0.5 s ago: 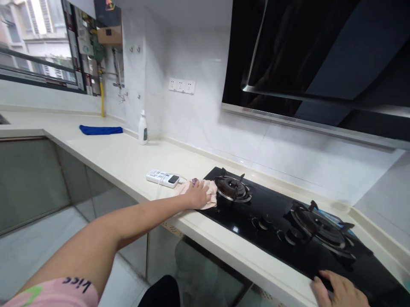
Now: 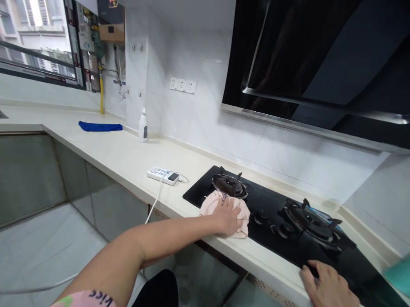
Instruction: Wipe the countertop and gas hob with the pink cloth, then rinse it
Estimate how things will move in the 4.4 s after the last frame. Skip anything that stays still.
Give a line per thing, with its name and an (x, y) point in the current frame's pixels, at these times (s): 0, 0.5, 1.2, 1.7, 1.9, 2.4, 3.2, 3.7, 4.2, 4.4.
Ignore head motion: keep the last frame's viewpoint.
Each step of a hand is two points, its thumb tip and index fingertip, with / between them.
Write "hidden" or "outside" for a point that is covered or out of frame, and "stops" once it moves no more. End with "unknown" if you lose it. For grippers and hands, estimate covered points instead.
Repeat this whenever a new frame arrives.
pink cloth: (225, 214) (221, 213) (191, 204) (190, 205) (190, 204) (190, 204) (200, 208) (208, 208) (275, 252) (317, 256)
left hand: (246, 223)/(241, 209) (234, 220)/(235, 211) (202, 203)/(204, 196) (202, 204)/(203, 196) (202, 204)/(203, 196) (203, 204)/(204, 195) (215, 218)/(224, 206) (196, 204)/(199, 203) (203, 201)/(205, 200) (205, 202)/(205, 202)
right hand: (309, 268)/(308, 266) (312, 271)/(310, 265) (235, 199)/(240, 186) (227, 194)/(237, 187) (226, 195)/(237, 187) (227, 195)/(237, 187) (200, 201)/(202, 191) (204, 209)/(208, 202) (289, 258)/(285, 251) (334, 260)/(331, 254)

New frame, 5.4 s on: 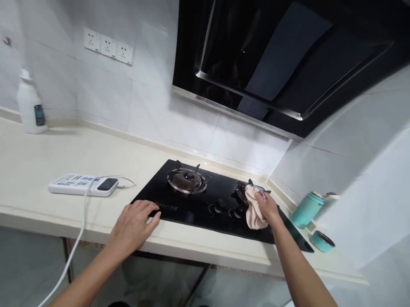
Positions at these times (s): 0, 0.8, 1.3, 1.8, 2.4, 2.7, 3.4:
pink cloth: (255, 208) (229, 200) (229, 195) (220, 178) (216, 191) (196, 201) (248, 227)
right hand: (255, 194)/(255, 196) (232, 209)/(229, 198) (233, 204)/(231, 191) (217, 176)/(217, 174) (216, 194)/(213, 193) (195, 208)/(193, 202) (248, 233)/(247, 223)

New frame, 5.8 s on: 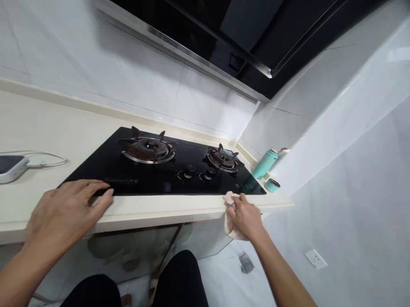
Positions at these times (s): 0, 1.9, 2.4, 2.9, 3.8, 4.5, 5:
pink cloth: (231, 215) (189, 238) (159, 237) (167, 271) (183, 209) (107, 214) (55, 223)
left hand: (108, 192)/(107, 187) (178, 221)/(181, 222) (165, 215)/(162, 219) (184, 231)/(175, 224) (208, 217)/(198, 190) (118, 222)/(122, 193) (75, 234)/(70, 207)

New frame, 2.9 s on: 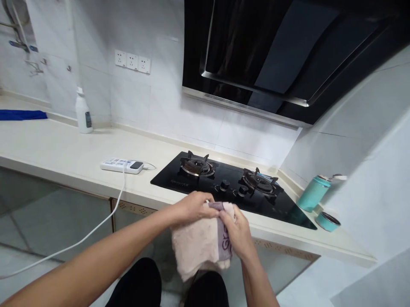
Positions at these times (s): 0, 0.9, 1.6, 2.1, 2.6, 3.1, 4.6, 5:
pink cloth: (202, 241) (218, 211) (171, 199) (150, 196) (234, 225) (158, 203) (179, 181) (201, 198)
left hand: (216, 217)/(210, 213) (237, 221)/(231, 200) (177, 205)/(180, 189) (156, 206)/(156, 190) (235, 235)/(243, 225) (152, 219)/(155, 198) (186, 173)/(182, 173) (214, 197)/(211, 187)
right hand: (220, 209)/(218, 207) (245, 198)/(244, 198) (245, 204)/(243, 206) (246, 202)/(240, 203) (251, 203)/(245, 206) (251, 205)/(247, 207) (244, 202)/(239, 205) (255, 198)/(247, 198)

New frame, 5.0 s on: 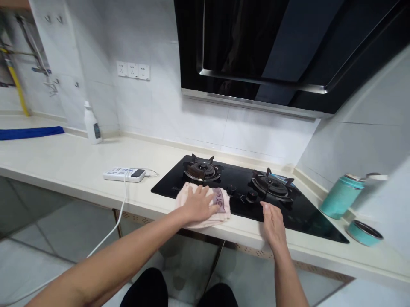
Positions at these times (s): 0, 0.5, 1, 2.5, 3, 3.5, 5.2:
pink cloth: (205, 206) (223, 219) (218, 215) (271, 201) (264, 227) (240, 168) (240, 180)
left hand: (219, 205)/(216, 193) (248, 224)/(242, 208) (198, 200)/(201, 194) (190, 198)/(190, 194) stops
right hand: (266, 207)/(258, 204) (250, 212)/(244, 207) (201, 218)/(206, 201) (263, 197)/(259, 191) (262, 217)/(257, 211) (238, 159)/(240, 156) (237, 184)/(238, 179)

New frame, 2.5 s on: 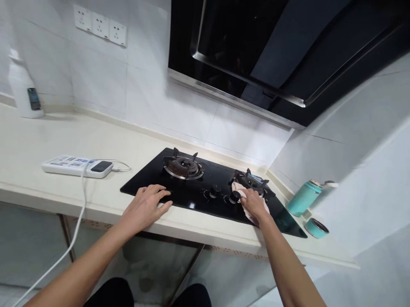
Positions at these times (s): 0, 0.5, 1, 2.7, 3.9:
pink cloth: (250, 203) (244, 229) (224, 169) (223, 180) (251, 202)
right hand: (243, 198)/(239, 192) (243, 220)/(239, 213) (224, 160)/(225, 156) (220, 185)/(220, 179) (250, 202)/(245, 192)

